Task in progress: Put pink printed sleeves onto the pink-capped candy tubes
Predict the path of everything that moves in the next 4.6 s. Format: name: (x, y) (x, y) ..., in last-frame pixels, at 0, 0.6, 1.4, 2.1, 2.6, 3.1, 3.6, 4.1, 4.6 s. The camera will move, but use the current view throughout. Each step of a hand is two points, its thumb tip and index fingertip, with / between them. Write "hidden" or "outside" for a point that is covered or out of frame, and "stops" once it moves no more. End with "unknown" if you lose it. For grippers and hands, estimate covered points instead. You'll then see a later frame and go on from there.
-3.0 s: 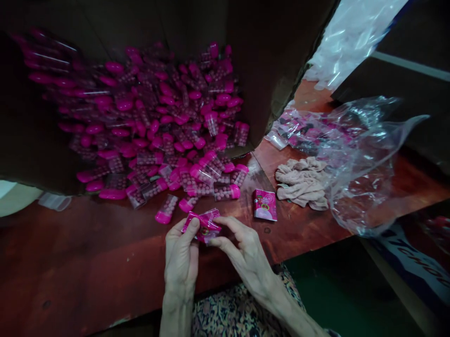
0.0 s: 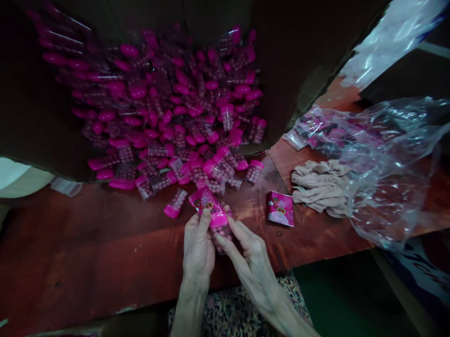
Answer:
pink printed sleeve: (210, 208) (214, 211) (206, 205) (200, 212) (197, 217) (194, 220) (193, 226) (198, 220) (192, 219)
pink-capped candy tube: (221, 231) (225, 233) (221, 231) (217, 245) (217, 252) (211, 250) (212, 250) (214, 244) (210, 242)
left hand: (212, 205)/(215, 205) (223, 219)/(226, 222) (211, 217)/(220, 219) (206, 220)/(222, 219) (203, 228)/(230, 233) (193, 230)/(215, 226) (207, 239)/(226, 244) (203, 232)/(214, 228) (200, 235)/(211, 227)
right hand: (222, 234)/(215, 215) (226, 239)/(217, 228) (221, 238)/(216, 250) (219, 242)/(213, 257) (217, 253)/(209, 252) (214, 253)/(208, 264) (213, 254)/(203, 252) (210, 252)/(207, 258) (213, 250)/(208, 258)

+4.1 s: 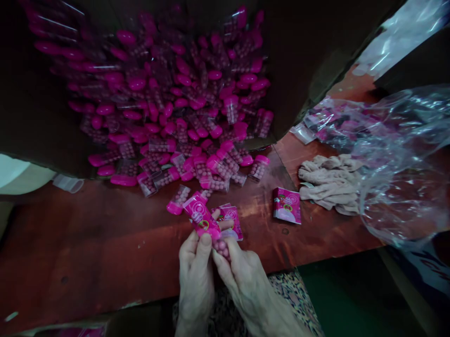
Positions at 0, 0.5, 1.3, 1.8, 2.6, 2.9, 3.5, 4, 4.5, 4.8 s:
pink printed sleeve: (201, 218) (196, 217) (223, 217) (209, 209) (189, 214) (180, 218) (185, 214) (192, 222) (181, 223) (180, 221)
pink-capped candy tube: (219, 243) (215, 241) (216, 253) (210, 241) (210, 241) (204, 241) (203, 241) (209, 247) (200, 244) (201, 246)
left hand: (207, 231)/(219, 226) (204, 234)/(215, 225) (212, 234)/(222, 238) (201, 226)/(206, 224) (192, 231)/(210, 227) (189, 231)/(205, 222) (186, 229)/(205, 218) (195, 228)/(217, 227) (180, 233)/(206, 223) (183, 223)/(200, 222)
right hand: (214, 251)/(211, 257) (217, 250)/(213, 257) (228, 220)/(233, 237) (221, 238)/(222, 235) (214, 251)/(203, 237) (212, 250)/(201, 238) (213, 247)/(203, 236) (214, 253)/(200, 254) (210, 255)/(197, 245) (207, 257)/(195, 248)

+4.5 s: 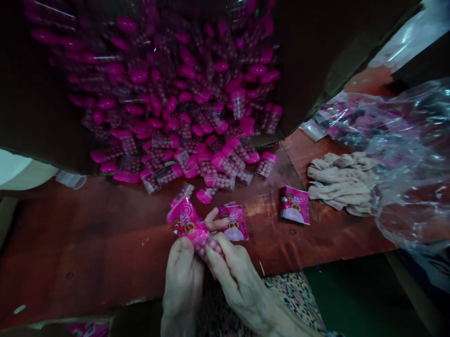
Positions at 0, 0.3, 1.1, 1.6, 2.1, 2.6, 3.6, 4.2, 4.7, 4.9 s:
pink printed sleeve: (187, 222) (186, 220) (172, 235) (185, 225) (179, 225) (182, 222) (205, 230) (196, 224) (200, 224) (197, 218)
pink-capped candy tube: (207, 244) (207, 247) (198, 255) (210, 244) (211, 251) (251, 210) (259, 205) stops
left hand: (187, 232)/(212, 223) (189, 222)/(206, 221) (180, 236)/(202, 229) (184, 222)/(204, 221) (181, 219)/(195, 226) (180, 214)/(190, 216) (209, 224)/(210, 226) (201, 222)/(184, 207) (199, 225)/(197, 213) (202, 235)/(206, 231)
right hand: (217, 256)/(203, 245) (214, 258)/(201, 248) (200, 256)/(194, 272) (202, 248)/(193, 243) (204, 255)/(196, 250) (247, 211)/(250, 201) (237, 233)/(222, 223) (241, 220)/(240, 211) (237, 221)/(232, 224) (240, 229)/(232, 228)

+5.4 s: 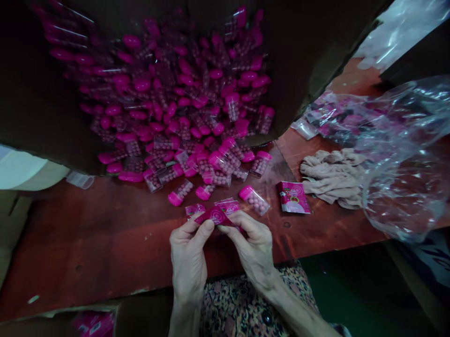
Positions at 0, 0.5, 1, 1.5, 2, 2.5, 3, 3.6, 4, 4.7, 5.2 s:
pink-capped candy tube: (255, 200) (255, 200) (255, 200) (253, 196) (244, 206) (226, 223) stops
pink printed sleeve: (217, 218) (218, 224) (210, 224) (195, 222) (185, 217) (194, 210) (202, 203) (201, 205) (203, 212) (200, 213) (205, 205)
left hand: (214, 219)/(211, 215) (215, 224)/(210, 218) (212, 222)/(205, 216) (192, 214)/(189, 214) (181, 207)/(181, 208) (196, 206)/(192, 205) (211, 207)/(206, 204) (217, 209)/(211, 200) (220, 216)/(211, 202) (220, 215)/(225, 208) (220, 216)/(227, 214)
right hand: (221, 224)/(221, 229) (222, 234)/(223, 245) (228, 229)/(226, 252) (245, 204)/(244, 193) (243, 213)/(239, 199) (227, 233)/(220, 217) (229, 230)/(222, 214) (228, 231)/(221, 217) (229, 234)/(221, 226) (238, 224)/(233, 212) (232, 229)/(223, 231)

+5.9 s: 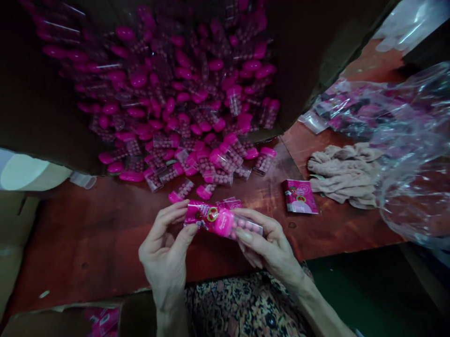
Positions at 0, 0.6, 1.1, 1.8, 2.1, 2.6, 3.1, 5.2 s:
pink-capped candy tube: (239, 226) (230, 237) (233, 227) (230, 234) (223, 229) (225, 242) (225, 239) hidden
pink printed sleeve: (209, 217) (202, 229) (204, 212) (207, 215) (198, 212) (199, 219) (206, 220) hidden
left hand: (194, 222)/(185, 213) (181, 225)/(189, 221) (214, 220)/(218, 219) (222, 225)/(223, 224) (209, 220)/(211, 212) (203, 230)/(220, 223) (219, 227)/(231, 227) (167, 244)/(165, 239)
right hand: (238, 230)/(229, 214) (232, 241)/(214, 220) (229, 237)/(223, 211) (225, 240)/(215, 209) (217, 239)/(217, 232) (217, 246)/(211, 241) (217, 243)/(207, 238) (347, 187)/(337, 171)

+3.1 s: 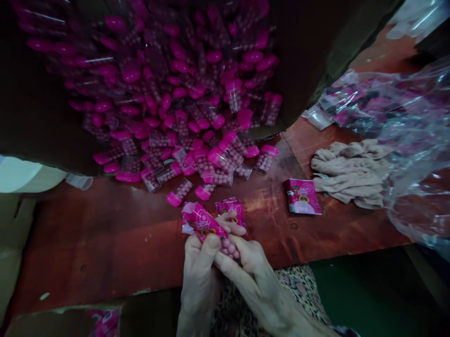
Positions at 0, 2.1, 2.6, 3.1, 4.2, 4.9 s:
pink printed sleeve: (188, 222) (188, 222) (188, 222) (188, 222) (184, 232) (172, 229)
left hand: (218, 232)/(231, 232) (165, 248)/(163, 242) (170, 244)/(169, 238) (168, 204)/(164, 200) (181, 224)/(180, 218) (171, 221)/(173, 222)
right hand: (217, 249)/(206, 243) (353, 188)/(343, 170) (343, 168)/(352, 177) (240, 220)/(235, 224) (201, 220)/(196, 227) (184, 240)/(183, 224)

